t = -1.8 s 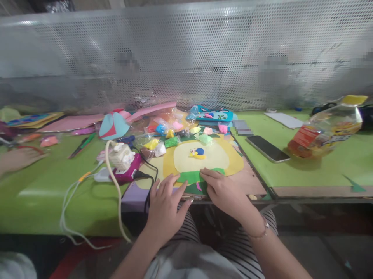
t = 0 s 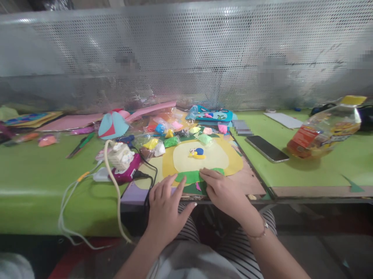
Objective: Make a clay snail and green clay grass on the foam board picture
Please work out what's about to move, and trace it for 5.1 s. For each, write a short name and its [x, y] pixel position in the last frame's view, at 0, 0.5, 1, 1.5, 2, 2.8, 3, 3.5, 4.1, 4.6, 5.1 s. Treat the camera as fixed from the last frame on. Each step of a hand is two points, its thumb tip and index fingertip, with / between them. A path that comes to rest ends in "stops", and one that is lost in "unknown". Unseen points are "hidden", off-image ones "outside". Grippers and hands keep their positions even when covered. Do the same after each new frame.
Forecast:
left hand: [190, 200]/[186, 180] [189, 200]/[183, 182] [192, 200]/[187, 183] [189, 198]/[181, 182] [187, 198]/[180, 181] [183, 192]/[175, 176] [182, 193]/[175, 178] [181, 193]/[177, 180] [179, 193]/[178, 183] [178, 196]/[180, 186] [187, 195]/[180, 179]

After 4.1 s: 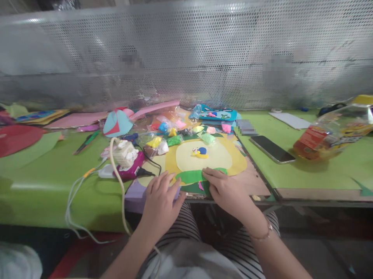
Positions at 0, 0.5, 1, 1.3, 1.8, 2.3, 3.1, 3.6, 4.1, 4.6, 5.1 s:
left hand: [182, 192]/[181, 182] [181, 194]/[183, 185] [190, 193]/[183, 178] [189, 193]/[184, 179] [185, 195]/[186, 183] [187, 198]/[185, 179] [188, 199]/[184, 184] [190, 201]/[185, 185] [185, 203]/[184, 187] [184, 203]/[184, 186] [189, 200]/[187, 184]

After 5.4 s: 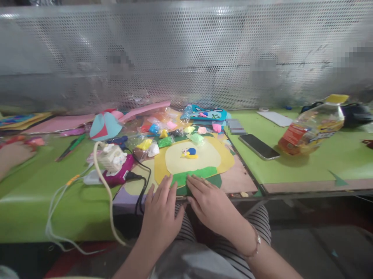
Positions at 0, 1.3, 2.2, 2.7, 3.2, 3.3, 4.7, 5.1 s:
light green clay in plastic bag: [196, 139] [196, 139] [196, 139] [208, 140] [201, 137] [198, 137] [194, 142] [194, 140]
yellow foam board picture: [194, 159] [195, 161] [202, 162] stops
left hand: [182, 201]/[180, 183] [195, 201]/[192, 175] [179, 156]/[179, 139] [173, 142]/[177, 133] [192, 146]/[193, 133] [195, 147]/[195, 134] [195, 145]/[193, 146] [194, 141]/[193, 143]
right hand: [191, 196]/[185, 181] [197, 193]/[197, 172] [203, 192]/[205, 172] [222, 146]/[209, 137] [207, 135]/[203, 134] [203, 136]/[198, 136] [202, 141]/[201, 142] [203, 139]/[200, 137]

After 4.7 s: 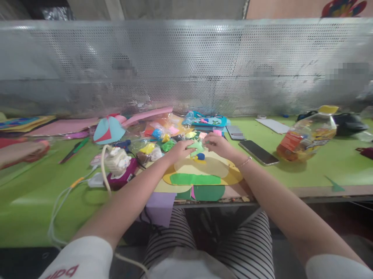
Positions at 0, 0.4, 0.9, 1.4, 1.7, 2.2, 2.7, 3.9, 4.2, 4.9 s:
light green clay in plastic bag: [197, 146] [197, 145] [197, 146] [190, 138] [187, 140] [182, 144] stops
left hand: [197, 150]/[196, 151] [197, 146]/[195, 148] [196, 144]/[194, 147] [186, 138]/[186, 140] [179, 144]/[185, 138] [180, 148]/[182, 144] [172, 162]/[177, 164] [174, 187]/[174, 182] [175, 187]/[175, 177] [177, 187]/[175, 176]
right hand: [204, 146]/[203, 147] [205, 144]/[202, 142] [205, 148]/[205, 148] [213, 133]/[217, 128] [206, 140]/[206, 139] [202, 144]/[208, 144] [203, 146]/[199, 147] [175, 170]/[172, 173] [181, 165]/[178, 167] [184, 158]/[183, 158]

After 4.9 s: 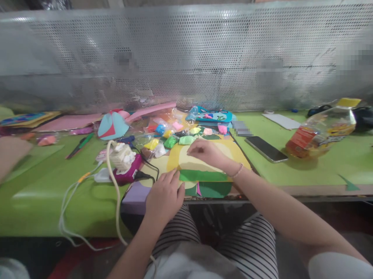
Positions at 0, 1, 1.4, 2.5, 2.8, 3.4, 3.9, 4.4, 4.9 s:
right hand: [189, 154]/[188, 154] [191, 171]/[174, 167] [184, 182]/[176, 174] [189, 185]/[178, 171] [195, 188]/[183, 170] [192, 177]/[180, 169] [195, 180]/[185, 170] [193, 190]/[182, 173] [198, 191]/[188, 174]

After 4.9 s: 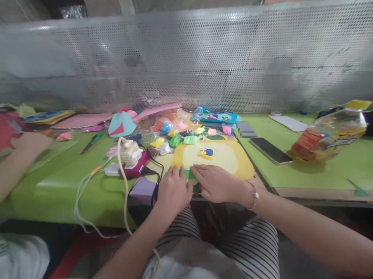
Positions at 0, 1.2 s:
right hand: [201, 188]/[191, 172] [202, 181]/[190, 170]

